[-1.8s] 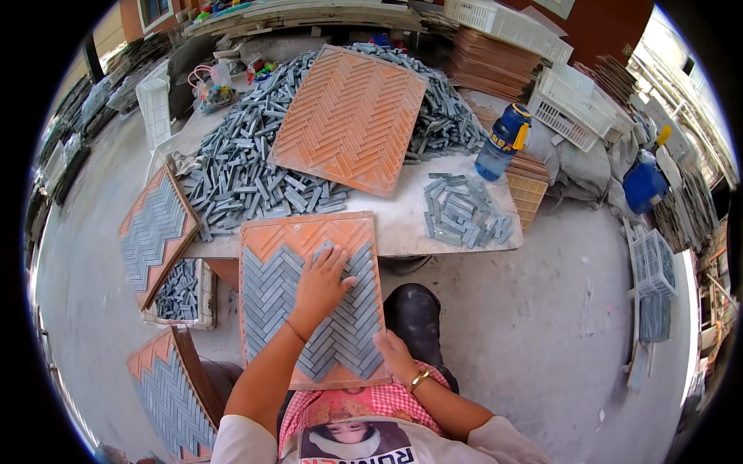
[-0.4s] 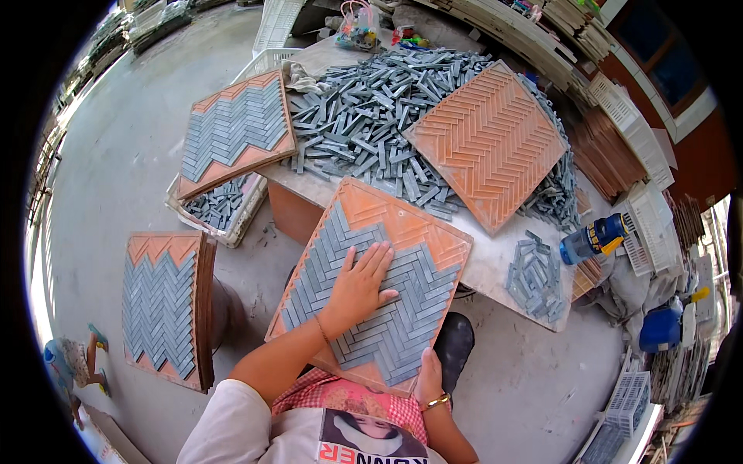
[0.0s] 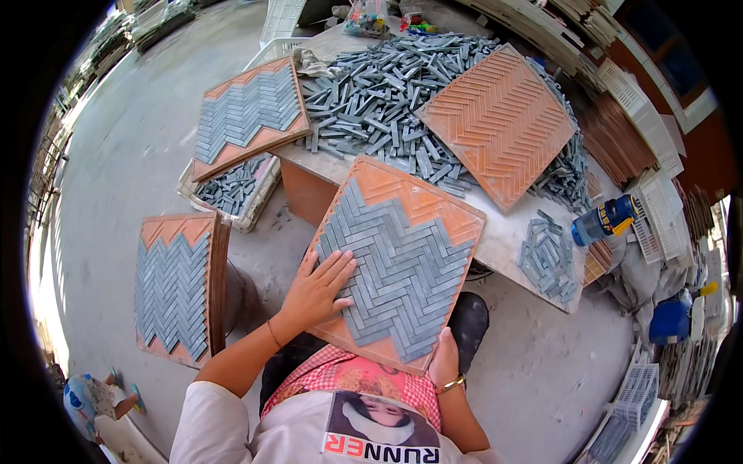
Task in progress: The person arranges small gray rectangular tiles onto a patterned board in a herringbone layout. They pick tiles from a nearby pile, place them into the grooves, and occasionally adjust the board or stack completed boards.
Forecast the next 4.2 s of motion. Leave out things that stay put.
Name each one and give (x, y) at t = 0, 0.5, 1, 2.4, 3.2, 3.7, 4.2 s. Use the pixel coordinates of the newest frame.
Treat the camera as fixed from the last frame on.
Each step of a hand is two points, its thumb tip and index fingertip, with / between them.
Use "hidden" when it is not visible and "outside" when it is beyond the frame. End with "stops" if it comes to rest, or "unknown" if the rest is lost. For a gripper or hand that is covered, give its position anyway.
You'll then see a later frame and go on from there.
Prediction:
orange board filled with gray herringbone tiles: (392, 264) (392, 265) (387, 265) (387, 266) (377, 262) stops
small gray rectangular tile: hidden hidden (305, 305) (310, 295) (326, 289) (324, 285) hidden
left hand: (353, 303)/(354, 262) (322, 314)/(310, 272) (307, 324)/(301, 286) (314, 324)/(302, 284) (326, 324)/(307, 284) stops
right hand: (446, 328)/(431, 317) (447, 328)/(432, 317) (447, 327)/(431, 320) (457, 332)/(456, 323) (332, 303)/(322, 273) (327, 289)/(325, 275) (328, 312)/(325, 302)

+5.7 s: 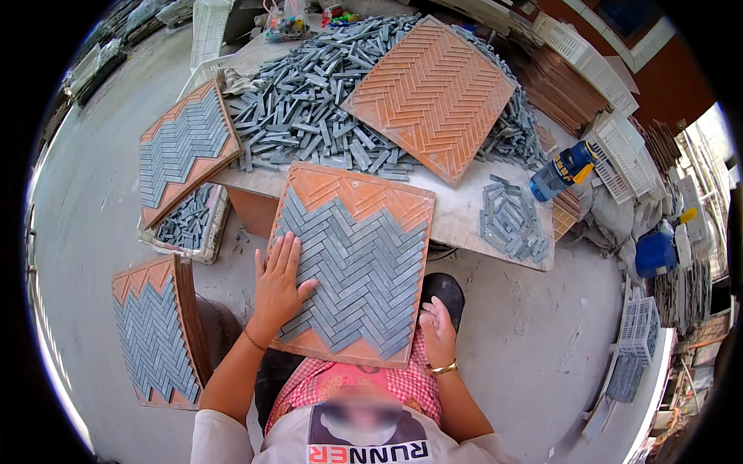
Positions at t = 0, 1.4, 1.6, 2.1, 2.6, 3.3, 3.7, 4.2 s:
orange board filled with gray herringbone tiles: (351, 264) (346, 265) (345, 264) (345, 267) (343, 265) (236, 306) (177, 343) (165, 336)
left hand: (318, 283)/(298, 242) (304, 351)/(299, 321) (300, 347)/(298, 319) (305, 346)/(298, 311) (267, 290)/(271, 288) (209, 381)/(213, 380) (148, 385)/(157, 392) (131, 367)/(136, 370)
right hand: (419, 317)/(428, 301) (405, 330)/(400, 321) (403, 328)/(398, 321) (406, 327)/(397, 321) (394, 335)/(394, 321) (330, 343)/(332, 320) (242, 382)/(259, 373) (212, 394)/(227, 387)

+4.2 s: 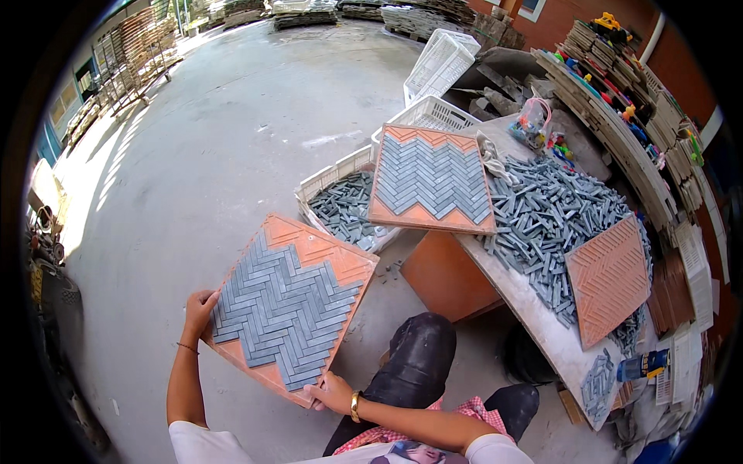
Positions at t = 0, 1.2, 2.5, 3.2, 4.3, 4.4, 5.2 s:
orange board filled with gray herringbone tiles: (431, 179) (429, 178) (302, 251) (287, 305) (295, 301) stops
orange board filled with gray herringbone tiles: hidden hidden (432, 179) (432, 179) (435, 180) (429, 180) (417, 175)
left hand: (214, 295)/(213, 299) (340, 198)/(334, 195) (199, 242)/(207, 262) (205, 288)/(199, 308) (304, 227)/(298, 213) (347, 204)/(342, 198) (340, 167)/(338, 180)
right hand: (302, 387)/(318, 388) (487, 229)/(497, 229) (334, 347)/(336, 348) (299, 396)/(304, 397) (478, 238)/(486, 235) (482, 234)/(488, 234) (473, 218)/(474, 224)

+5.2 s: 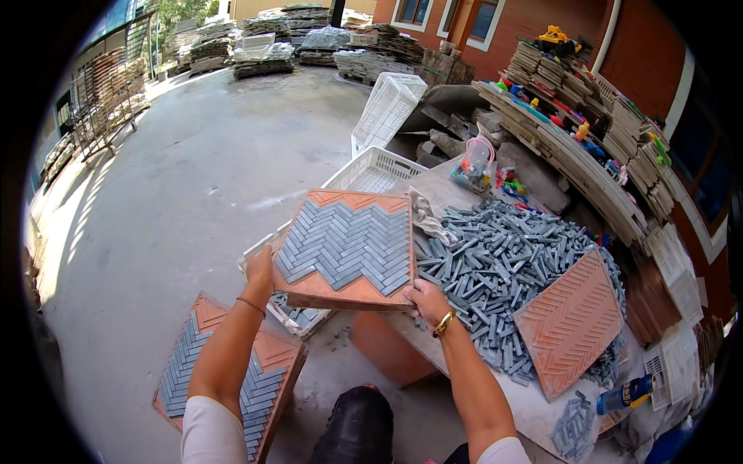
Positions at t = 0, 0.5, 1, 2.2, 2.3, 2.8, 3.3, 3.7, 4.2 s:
orange board filled with gray herringbone tiles: (345, 247) (226, 364) (227, 381) (216, 376) (216, 376) (216, 376) hidden hidden hidden
orange board filled with gray herringbone tiles: hidden (354, 253) (354, 253) (357, 252) (356, 253) (312, 293) (212, 394) (221, 384) (219, 381)
left hand: (270, 244)/(272, 255) (136, 353)/(153, 359) (149, 367)/(156, 380) (293, 257)/(299, 268) (303, 250)/(310, 264) (242, 277)/(250, 291) (153, 374)/(163, 386) (167, 371)/(161, 375) (152, 345)/(154, 356)
right hand: (405, 290)/(406, 295) (263, 452)/(263, 447) (249, 461)/(251, 457) (422, 286)/(429, 290) (420, 282)/(428, 292) (379, 337)/(379, 344) (266, 454)/(267, 450) (260, 452)/(274, 452) (244, 454)/(259, 449)

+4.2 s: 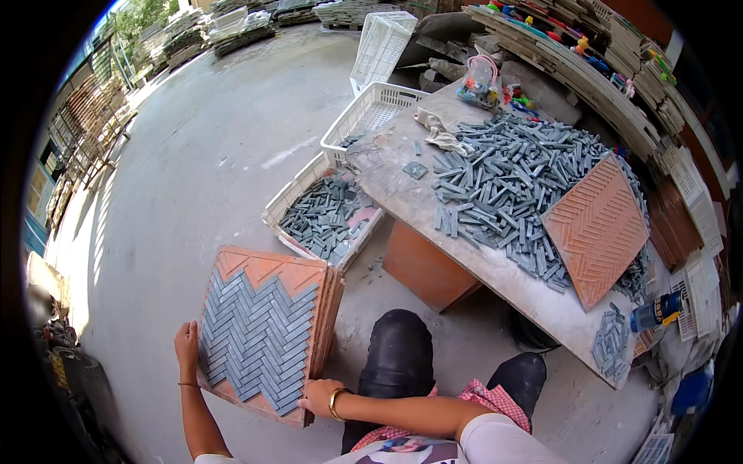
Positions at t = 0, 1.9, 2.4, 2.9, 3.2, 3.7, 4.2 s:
orange board filled with gray herringbone tiles: (260, 334) (264, 319) stops
empty orange grooved board: (596, 230) (596, 230) (596, 230) (589, 225) (599, 233) (516, 377) (514, 351)
left hand: (189, 322)/(193, 333) (205, 346)/(203, 339) (190, 351)/(184, 337) (229, 327)/(222, 315) (302, 321)/(303, 312) (428, 373)/(429, 363) (433, 352)/(435, 343)
right hand: (296, 406)/(309, 397) (405, 370)/(402, 372) (425, 346)/(420, 347) (589, 281)/(587, 285) (604, 274)/(599, 268) (517, 408)/(511, 397) (521, 391)/(515, 384)

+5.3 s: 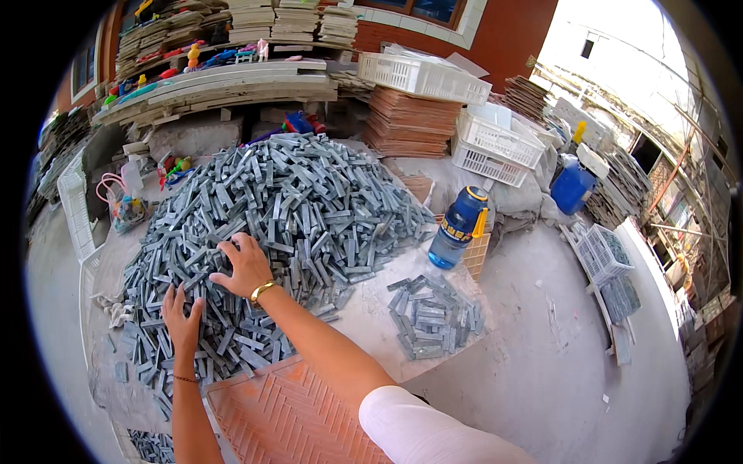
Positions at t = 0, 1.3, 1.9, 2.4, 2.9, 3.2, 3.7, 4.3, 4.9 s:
empty orange grooved board: (296, 420) (296, 420) (296, 420) (296, 420) (296, 420) (296, 420) (321, 459) (324, 450) (319, 450)
bunch of small gray tiles: (218, 299) (233, 350) (234, 318) (248, 341) (275, 397) (295, 417) (308, 426) stops
left hand: (194, 301)/(179, 285) (209, 350)/(188, 331) (228, 318)/(211, 301) (233, 330)/(230, 315) (278, 396)/(263, 376) (311, 455)/(298, 448) outside outside outside
right hand: (214, 280)/(222, 245) (243, 332)/(238, 283) (231, 314)/(230, 275) (237, 324)/(240, 306) (276, 393)/(284, 381) (337, 458)/(319, 444) (357, 441)/(348, 424) (368, 452)/(360, 446) (371, 456)/(362, 445)

